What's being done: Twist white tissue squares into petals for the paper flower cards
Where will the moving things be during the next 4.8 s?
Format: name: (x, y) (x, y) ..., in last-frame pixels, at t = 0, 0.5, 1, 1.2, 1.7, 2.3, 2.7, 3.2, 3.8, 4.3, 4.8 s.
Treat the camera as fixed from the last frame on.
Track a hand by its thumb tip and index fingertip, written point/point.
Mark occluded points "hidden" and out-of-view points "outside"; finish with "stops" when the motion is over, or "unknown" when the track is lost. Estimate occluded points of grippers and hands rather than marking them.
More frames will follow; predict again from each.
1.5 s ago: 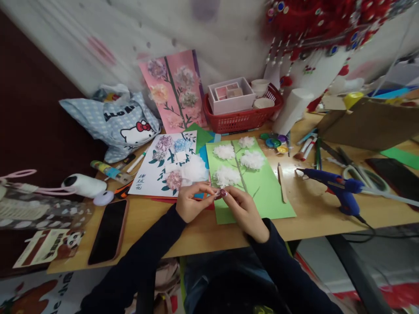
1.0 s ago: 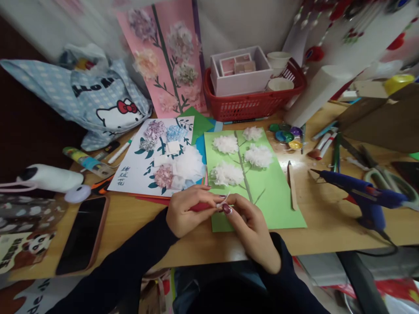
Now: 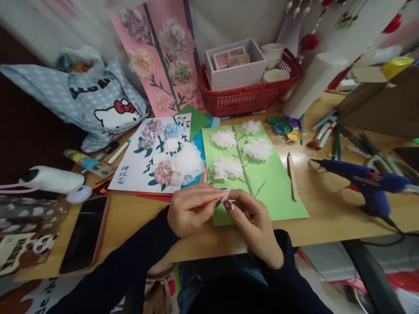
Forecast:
small stack of white tissue squares: (225, 196) (222, 196) (222, 196) (219, 195) (216, 195) (209, 191) (214, 196) (209, 195) (213, 194) (218, 192) (214, 196)
left hand: (216, 200)/(229, 197) (213, 196)/(227, 194) (222, 203)/(228, 194) (213, 190)/(219, 192) (215, 190)/(215, 193) (206, 178)/(202, 185) (209, 188)/(208, 192) (211, 195)/(215, 182) (206, 181)/(205, 185) (200, 176)/(197, 183) (210, 183)/(206, 190)
right hand: (225, 202)/(220, 206) (223, 204)/(215, 200) (224, 203)/(213, 200) (223, 202)/(211, 198) (223, 203)/(213, 200) (223, 205)/(215, 203) (221, 203)/(216, 204) (223, 200)/(219, 206) (224, 200)/(221, 207) (227, 197)/(223, 203) (224, 201)/(217, 204)

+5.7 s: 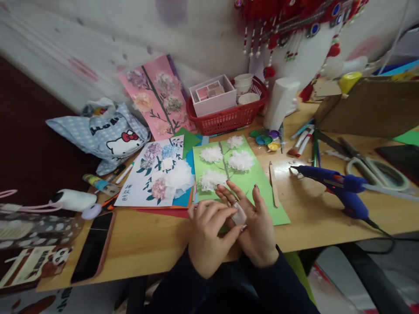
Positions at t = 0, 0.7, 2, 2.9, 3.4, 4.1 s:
small stack of white tissue squares: (238, 215) (232, 207) (227, 213) (226, 227) (226, 223) (224, 218)
left hand: (240, 222)/(240, 216) (221, 211)/(225, 211) (224, 221)/(227, 210) (231, 228)/(216, 232) (227, 225)/(218, 233) (222, 219)/(223, 214)
right hand: (253, 182)/(229, 184) (235, 204)/(233, 206) (230, 204)/(233, 216) (232, 220)/(231, 238) (224, 228)/(234, 236) (226, 218)/(224, 223)

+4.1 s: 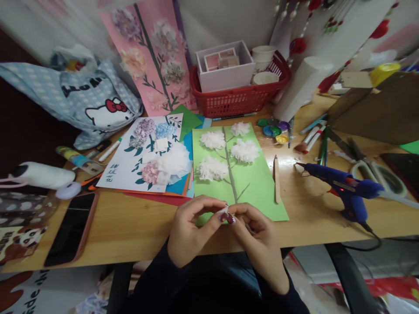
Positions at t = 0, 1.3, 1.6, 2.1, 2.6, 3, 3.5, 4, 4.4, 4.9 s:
small stack of white tissue squares: (225, 212) (221, 203) (224, 207) (229, 204) (220, 204) (214, 204) (219, 206) (221, 204) (226, 206) (227, 227)
thin white tissue square: hidden hidden hidden hidden hidden (196, 189) (173, 167) hidden hidden hidden
left hand: (222, 214)/(225, 208) (218, 205)/(225, 200) (217, 200)/(229, 198) (220, 207)/(233, 198) (216, 197)/(220, 201) (189, 180)/(189, 186) (172, 179)/(178, 173) (220, 201)/(217, 200) (230, 211)/(216, 216) (241, 244)/(217, 236)
right hand: (228, 213)/(223, 217) (227, 205)/(222, 207) (231, 205)/(223, 204) (231, 205)/(225, 204) (225, 209)/(219, 211) (226, 211)/(221, 215) (225, 208)/(221, 213) (231, 210)/(224, 208) (230, 213)/(226, 220) (231, 225)/(231, 239)

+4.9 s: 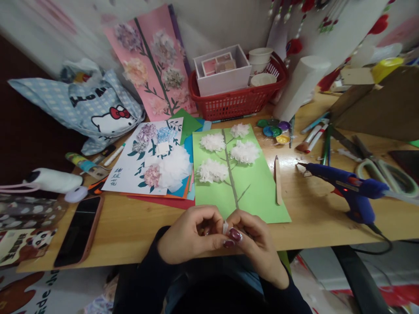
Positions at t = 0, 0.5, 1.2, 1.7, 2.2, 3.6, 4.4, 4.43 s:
small stack of white tissue squares: (226, 229) (225, 232) (224, 214) (220, 213) (220, 212) (225, 204) stops
left hand: (239, 245)/(216, 237) (237, 247)/(215, 240) (218, 207)/(219, 215) (213, 203)/(214, 209) (196, 190)/(198, 195) (219, 202)/(216, 195) (228, 213)/(217, 217) (228, 215)/(218, 219)
right hand: (229, 227)/(230, 240) (225, 228)/(229, 244) (227, 216)/(221, 221) (225, 215)/(218, 221) (226, 215)/(220, 222) (231, 205)/(230, 199) (247, 214)/(246, 221) (245, 216)/(244, 226)

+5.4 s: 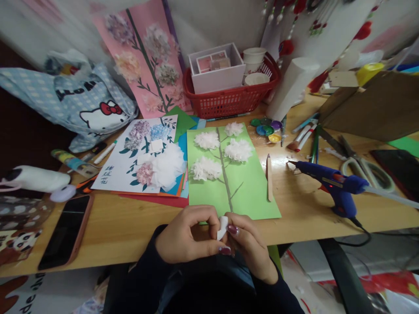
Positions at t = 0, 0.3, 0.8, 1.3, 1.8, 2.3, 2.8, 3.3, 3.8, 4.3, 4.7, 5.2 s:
small stack of white tissue squares: (223, 228) (224, 217) (220, 202) (214, 217) (213, 223) (211, 225) (212, 221) (215, 214) (215, 209) (212, 206) (215, 207) (215, 203)
left hand: (230, 247)/(212, 244) (228, 241)/(213, 229) (209, 209)/(224, 205) (217, 214)/(209, 219) (220, 216)/(214, 226) (216, 215)/(214, 226) (217, 213)/(220, 213) (223, 218)/(228, 200) (210, 203)/(222, 203) (220, 205)/(218, 195) (184, 186)/(192, 189) (174, 188)/(181, 177)
right hand: (226, 223)/(227, 247) (230, 215)/(217, 234) (231, 211)/(217, 214) (228, 212)/(220, 213) (224, 221)/(225, 223) (221, 219)/(223, 221) (220, 213)/(218, 216) (222, 212)/(219, 213) (220, 211)/(218, 214) (222, 210)/(219, 213) (223, 208)/(221, 212) (224, 206)/(222, 209)

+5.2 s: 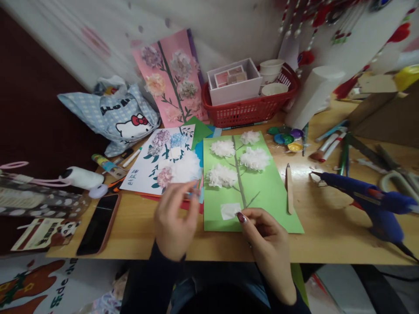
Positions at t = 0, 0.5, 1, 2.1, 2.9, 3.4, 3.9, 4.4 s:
small stack of white tissue squares: (230, 211) (243, 212) (241, 214) (230, 212) (237, 214) (236, 214) (237, 214) (235, 208)
left hand: (193, 192)/(199, 183) (237, 214)/(249, 209) (234, 217)/(249, 213) (209, 194)/(216, 199) (238, 212)/(241, 206) (236, 211)/(240, 205) (236, 213)/(240, 208) (237, 208)/(234, 202)
right hand: (239, 214)/(238, 218) (247, 218)/(240, 217) (244, 216)/(239, 218) (243, 216)/(239, 223) (245, 214)/(239, 217) (245, 215)/(240, 217) (246, 214)/(240, 217) (242, 215)/(238, 218)

